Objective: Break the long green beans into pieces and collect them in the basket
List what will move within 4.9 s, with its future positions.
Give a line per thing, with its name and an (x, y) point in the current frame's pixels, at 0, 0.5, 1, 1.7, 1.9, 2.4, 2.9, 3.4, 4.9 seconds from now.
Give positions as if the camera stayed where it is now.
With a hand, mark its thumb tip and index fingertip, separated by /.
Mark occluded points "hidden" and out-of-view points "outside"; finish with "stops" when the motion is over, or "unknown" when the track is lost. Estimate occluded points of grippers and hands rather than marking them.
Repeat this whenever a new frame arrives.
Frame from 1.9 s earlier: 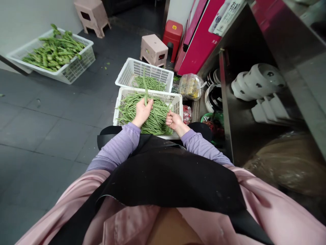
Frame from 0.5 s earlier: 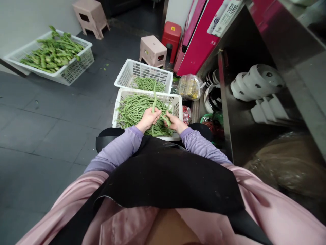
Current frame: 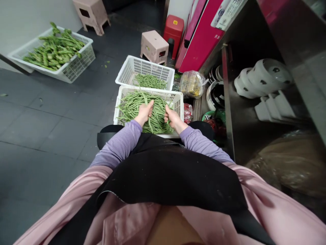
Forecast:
bunch of long green beans: (148, 106) (143, 101) (144, 98) (155, 105) (158, 105) (156, 107) (156, 107) (164, 112) (155, 111)
left hand: (156, 101)/(152, 107) (144, 87)/(147, 97) (148, 90)/(148, 99) (161, 105)/(156, 107) (165, 108)/(160, 110) (159, 105)/(157, 107) (157, 106)/(156, 107) (163, 112)/(161, 114) (157, 103)/(158, 106)
right hand: (164, 106)/(166, 112) (157, 121)/(160, 126) (166, 125)/(172, 122) (167, 110)/(168, 113) (170, 111)/(171, 113) (162, 113)/(161, 116) (162, 112)/(164, 117) (169, 109)/(169, 113) unknown

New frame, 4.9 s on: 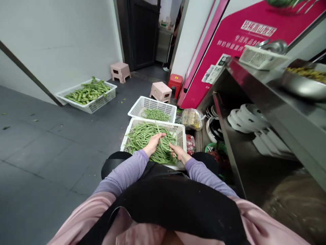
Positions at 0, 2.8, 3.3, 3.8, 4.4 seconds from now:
bunch of long green beans: hidden (177, 146) (176, 149) (183, 143) (165, 139)
left hand: (164, 133)/(165, 135) (164, 148)/(164, 148) (164, 148)/(165, 149) (172, 148)/(169, 151) (167, 131)/(169, 136)

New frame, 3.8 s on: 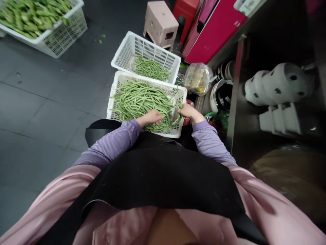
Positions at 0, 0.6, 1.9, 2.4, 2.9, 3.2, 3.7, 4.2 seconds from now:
bunch of long green beans: (179, 112) (158, 110) (147, 100) (133, 89) (135, 88) (145, 95) (146, 97) (135, 98)
left hand: (166, 118)/(162, 122) (162, 99)/(163, 105) (160, 99)/(157, 102) (150, 90)/(146, 96) (153, 95)/(146, 97) (162, 102)/(155, 103) (164, 106)/(157, 106) (140, 78)/(140, 91)
right hand: (177, 113)/(178, 112) (153, 114)/(154, 112) (157, 108)/(158, 113) (162, 109)/(167, 113) (164, 109)/(170, 113) (170, 99)/(172, 104) (163, 99)/(172, 104) (158, 120)/(159, 121)

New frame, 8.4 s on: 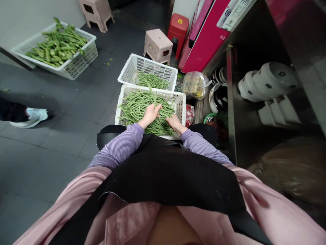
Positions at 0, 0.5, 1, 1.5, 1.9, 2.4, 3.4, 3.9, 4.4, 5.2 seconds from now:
bunch of long green beans: (155, 103) (161, 111) (148, 99) (171, 115) (163, 114) (166, 114) (157, 116) (172, 113) (170, 117) (173, 124)
left hand: (162, 104)/(161, 107) (168, 110)/(164, 107) (157, 99)/(154, 102) (169, 115)/(167, 116) (162, 103)/(159, 107) (166, 111)/(163, 113) (156, 93)/(157, 105) (169, 110)/(166, 118) (165, 127)/(163, 128) (165, 105)/(161, 109)
right hand: (165, 119)/(168, 119) (162, 110)/(163, 115) (167, 108)/(171, 115) (171, 106)/(172, 112) (165, 112)/(167, 118) (174, 108)/(174, 113) (153, 124)/(159, 123) (173, 104)/(175, 109) (165, 107)/(170, 111) (169, 112)/(171, 117)

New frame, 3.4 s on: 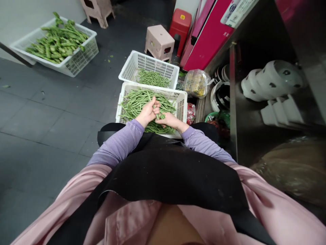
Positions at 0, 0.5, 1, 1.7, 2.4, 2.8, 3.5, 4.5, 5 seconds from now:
bunch of long green beans: (158, 114) (174, 111) (172, 115) (174, 123) (172, 124) (171, 123) (175, 124) hidden hidden
left hand: (157, 90)/(158, 102) (170, 108)/(167, 116) (166, 125)/(164, 126) (167, 102)/(162, 107) (160, 102)/(159, 105) (171, 119)/(170, 123) (171, 114)/(167, 116) (161, 123)/(162, 122) (162, 127)/(165, 127)
right hand: (154, 122)/(161, 121) (174, 102)/(177, 107) (166, 105)/(172, 109) (170, 110)/(172, 115) (166, 112)/(168, 116) (165, 109)/(167, 112) (168, 115)/(170, 120) (170, 84)/(172, 87) (167, 105)/(168, 104)

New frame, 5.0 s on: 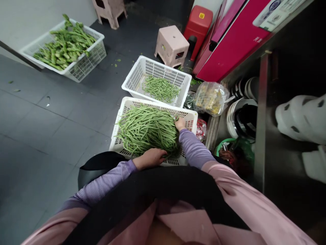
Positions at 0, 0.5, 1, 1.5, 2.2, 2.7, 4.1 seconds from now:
bunch of long green beans: (176, 120) (171, 127) (160, 142) (142, 130) (135, 125) (135, 126) (160, 149)
left hand: (164, 159)/(168, 157) (164, 156)/(166, 154) (168, 139)/(169, 138) (159, 131)/(156, 138) (151, 127)/(144, 131) (150, 128)/(144, 131) (170, 154)/(163, 155)

